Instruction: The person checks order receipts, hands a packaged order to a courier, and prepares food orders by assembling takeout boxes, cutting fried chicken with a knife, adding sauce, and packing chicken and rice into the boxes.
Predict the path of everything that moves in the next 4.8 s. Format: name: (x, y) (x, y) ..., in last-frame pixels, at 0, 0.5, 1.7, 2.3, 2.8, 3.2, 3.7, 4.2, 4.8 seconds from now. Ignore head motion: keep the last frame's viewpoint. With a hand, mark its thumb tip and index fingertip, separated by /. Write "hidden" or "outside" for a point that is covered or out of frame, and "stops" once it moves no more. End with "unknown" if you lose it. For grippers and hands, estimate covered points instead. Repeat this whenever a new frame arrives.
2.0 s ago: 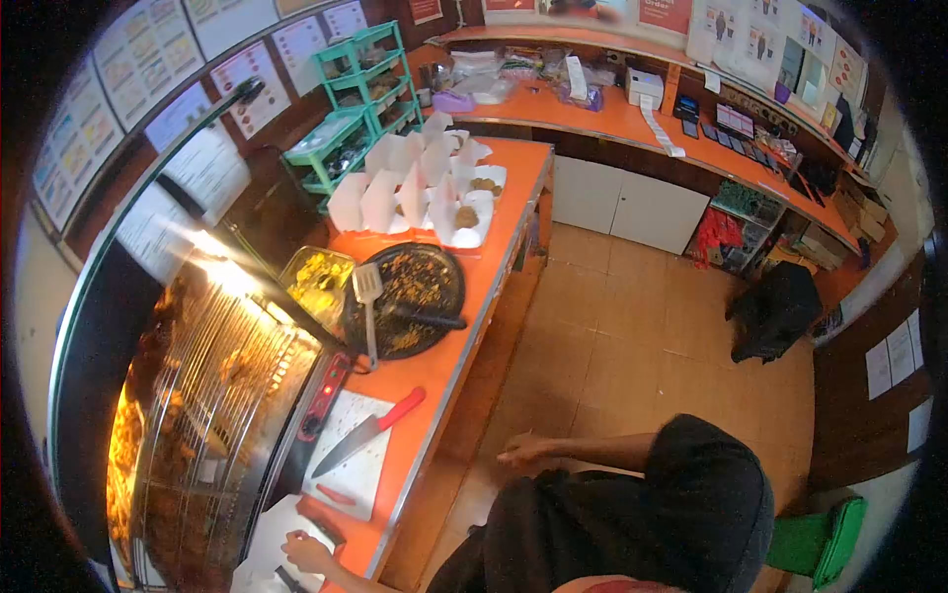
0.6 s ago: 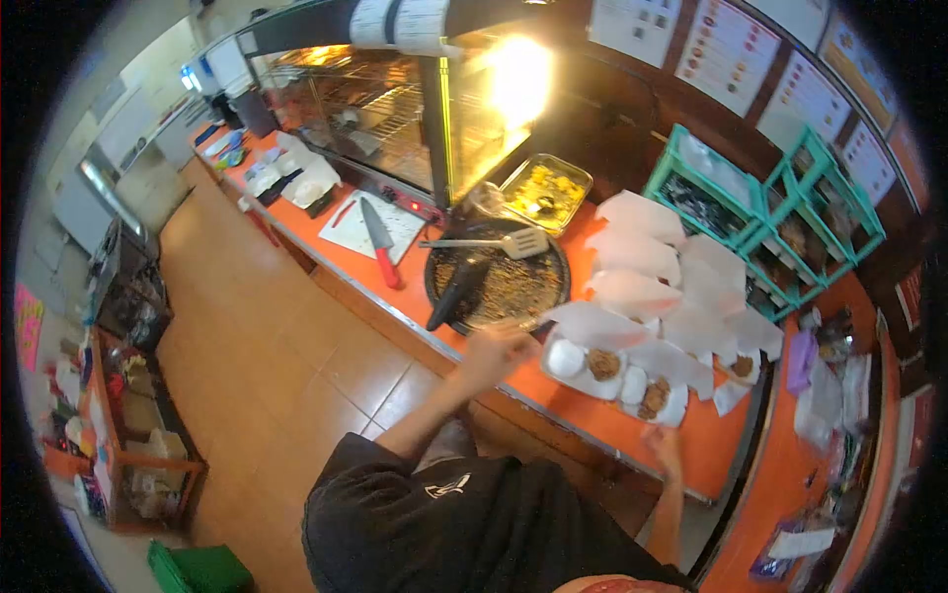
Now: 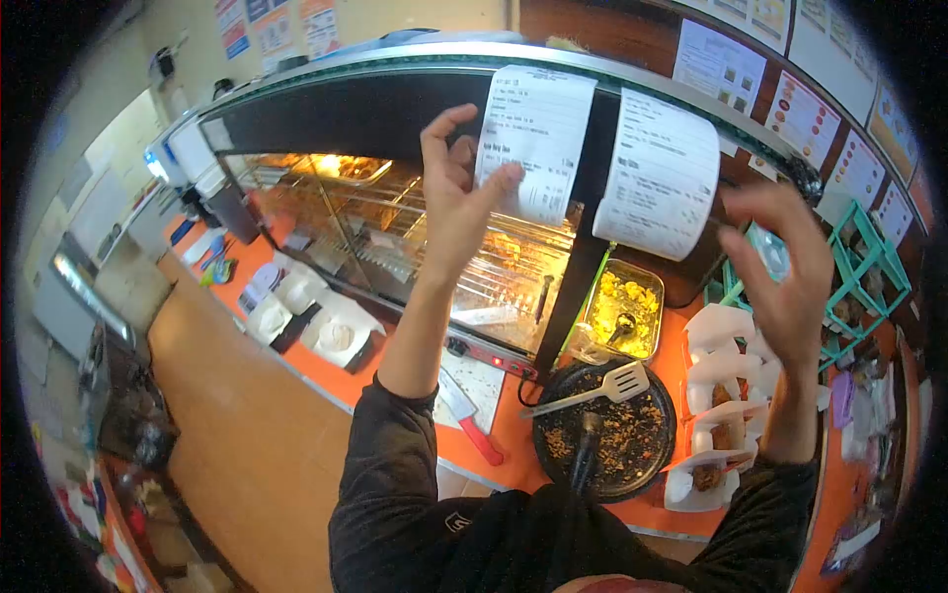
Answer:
Shopee Food order receipt: (533, 144) (518, 161) (537, 137) (537, 137) (537, 137) hidden hidden hidden hidden
left hand: (521, 169)/(473, 115) (506, 202)/(471, 137) (526, 451)/(542, 449) (580, 500)/(586, 494) (600, 517)/(602, 511) (622, 534)/(626, 529) outside (813, 543)/(809, 541) unknown
right hand: (729, 236)/(739, 209) (539, 130)/(549, 49) (640, 461)/(647, 455) (563, 485)/(579, 485) (549, 452)/(564, 457) (569, 506)/(569, 502) outside outside unknown

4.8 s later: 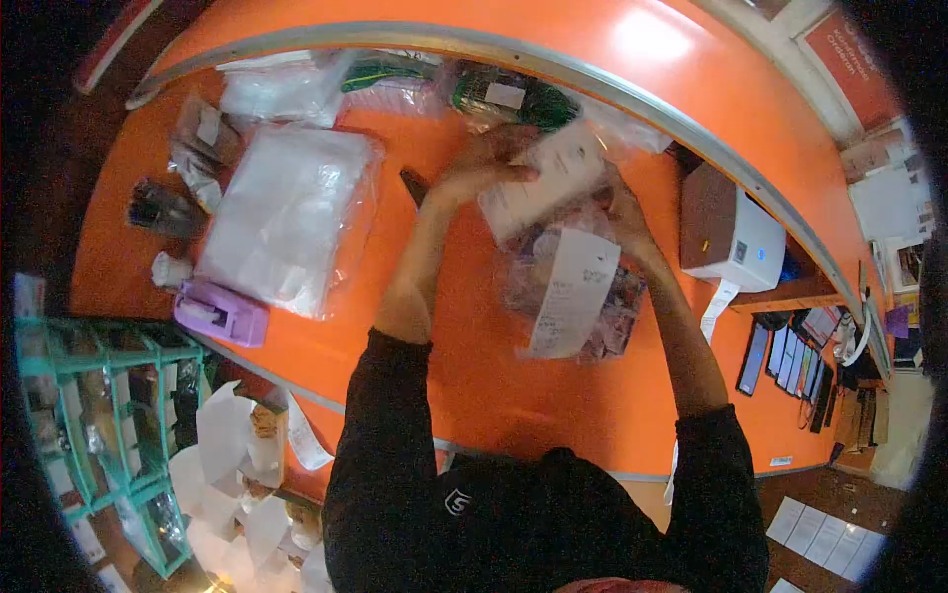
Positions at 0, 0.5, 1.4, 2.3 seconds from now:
bagged takeout box with receipt: (548, 175) (545, 169) (889, 144) outside
left hand: (535, 175)/(536, 133) (531, 170)/(532, 130) (499, 157)/(499, 125) (529, 171)/(528, 143)
right hand: (579, 216)/(586, 166) (581, 214)/(581, 189) unknown

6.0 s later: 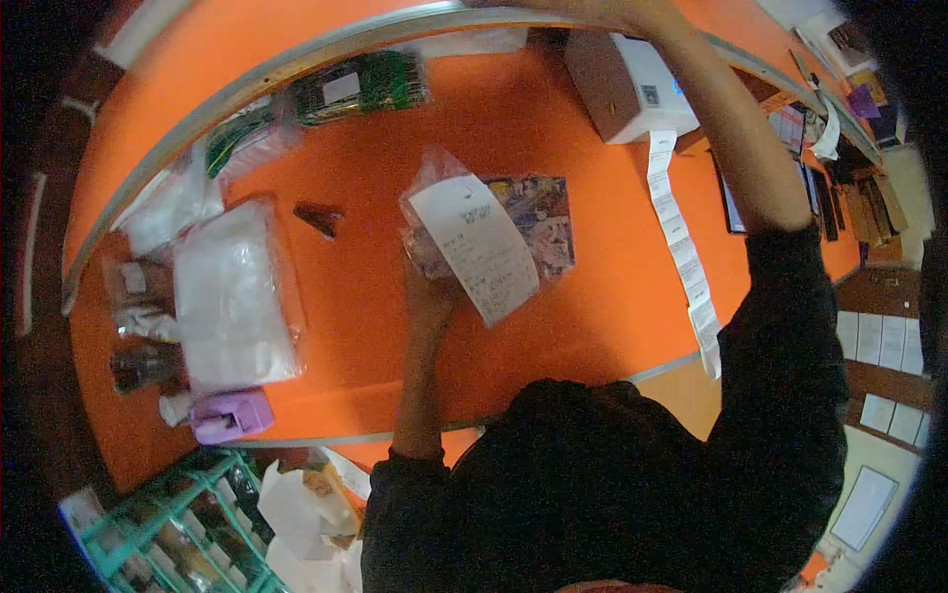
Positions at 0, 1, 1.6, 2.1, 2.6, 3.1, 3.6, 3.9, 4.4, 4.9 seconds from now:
bagged purple takeout box with receipt: (489, 234) (543, 249) stops
left hand: (484, 253)/(457, 213) (581, 558)/(578, 557) outside outside outside outside outside outside outside outside
right hand: (509, 13)/outside (593, 542)/(579, 531) outside outside outside outside outside outside outside outside

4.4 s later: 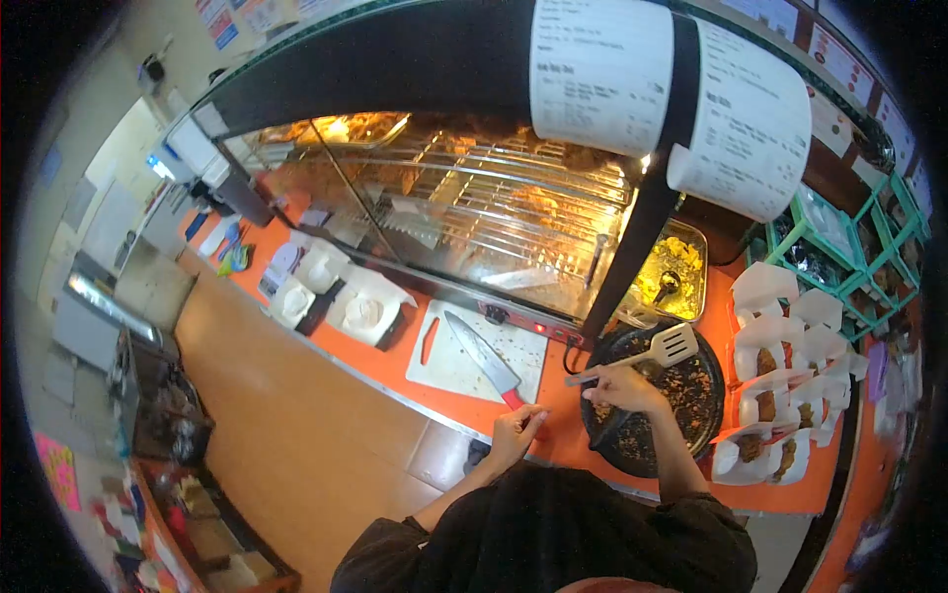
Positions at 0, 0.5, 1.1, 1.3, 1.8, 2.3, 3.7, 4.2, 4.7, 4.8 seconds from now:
left hand: (544, 414)/(543, 416) (503, 413)/(520, 387) (486, 393)/(493, 373) (510, 409)/(515, 400) (541, 400)/(545, 396) (599, 440)/(613, 439) (567, 467)/(558, 467) (524, 434)/(522, 437) (522, 427)/(516, 422) (523, 429)/(524, 422)
right hand: (582, 395)/(579, 379) (487, 376)/(448, 361) (680, 407)/(659, 366) (726, 418)/(711, 380) (771, 522)/(777, 486) (745, 564)/(748, 546) (743, 532)/(743, 518) (606, 405)/(598, 397) (509, 432)/(500, 415) (509, 435)/(500, 422)

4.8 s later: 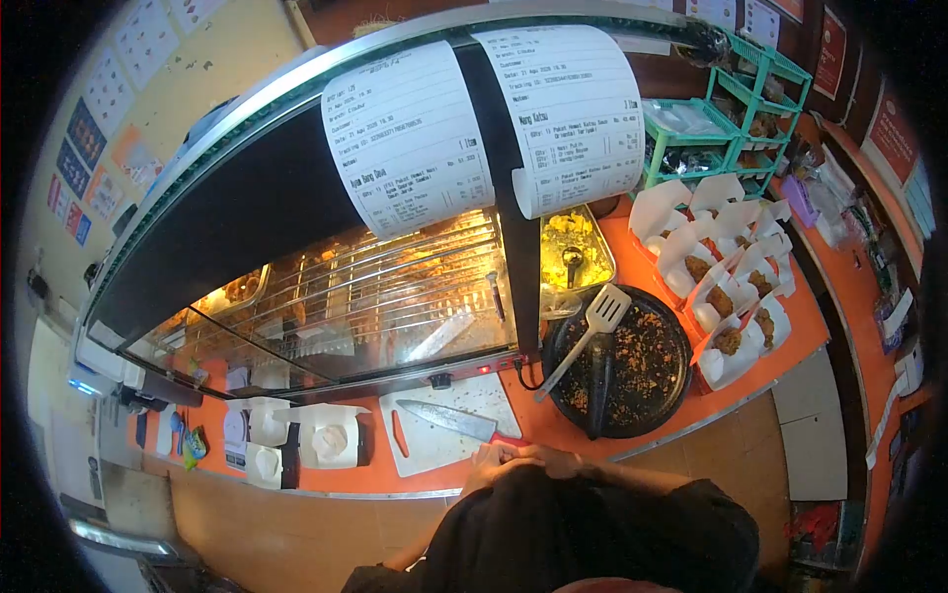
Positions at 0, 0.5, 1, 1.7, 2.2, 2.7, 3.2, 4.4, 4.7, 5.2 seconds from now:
red-handled kitchen knife: (462, 424) (462, 424) (462, 424) (462, 424) (462, 424) (462, 424) (462, 424) (462, 424) (462, 424) (483, 429)
sliding glass warmer door: (412, 305) (412, 305) (412, 305) (412, 305) (403, 316) (263, 334) (244, 343) stops
left hand: (523, 465)/(521, 459) (529, 445)/(529, 439) (533, 463)/(542, 454) (502, 339)/(487, 332) (494, 303)/(480, 300) (340, 340)/(325, 345) (601, 391)/(607, 387) (429, 322)/(398, 305) (496, 190)/(453, 154) (498, 148)/(470, 126)
right hand: (515, 477)/(501, 471) (521, 447)/(523, 439) (536, 467)/(519, 450) (544, 406)/(545, 402) (586, 331)/(587, 329) (583, 298)/(585, 297) (613, 399)/(621, 401) (576, 453)/(585, 447) (551, 467)/(562, 461) (538, 464)/(550, 459)

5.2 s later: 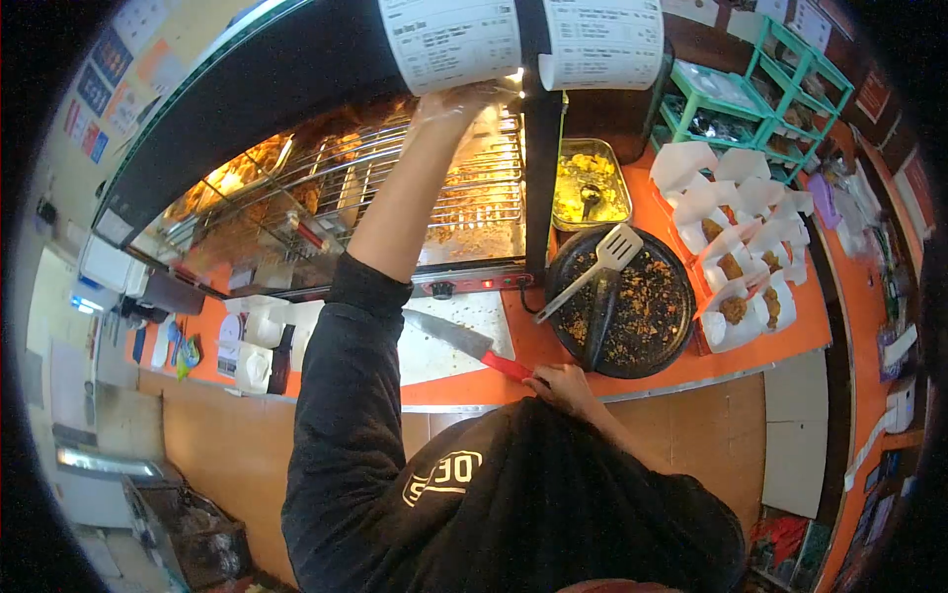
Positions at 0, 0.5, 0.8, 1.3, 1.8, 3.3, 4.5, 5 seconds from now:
red-handled kitchen knife: (477, 347) (476, 348) (476, 347) (472, 345) (475, 345) (515, 355) (527, 372) (711, 310)
fried chicken pieces: hidden hidden hidden hidden hidden (431, 332) (470, 360) (474, 355)
left hand: (530, 46)/(506, 29) (456, 66)/(463, 57) (511, 68)/(479, 46) (497, 79)/(479, 53) (530, 82)/(499, 63) (424, 328)/(413, 310) (479, 375)/(470, 344) (487, 381)/(474, 343)
right hand: (528, 382)/(541, 380) (521, 379)/(532, 374) (501, 374)/(507, 362) (502, 377)/(508, 368) (507, 371)/(513, 364) (550, 403)/(559, 392) (566, 426)/(571, 416) (726, 373)/(736, 362)

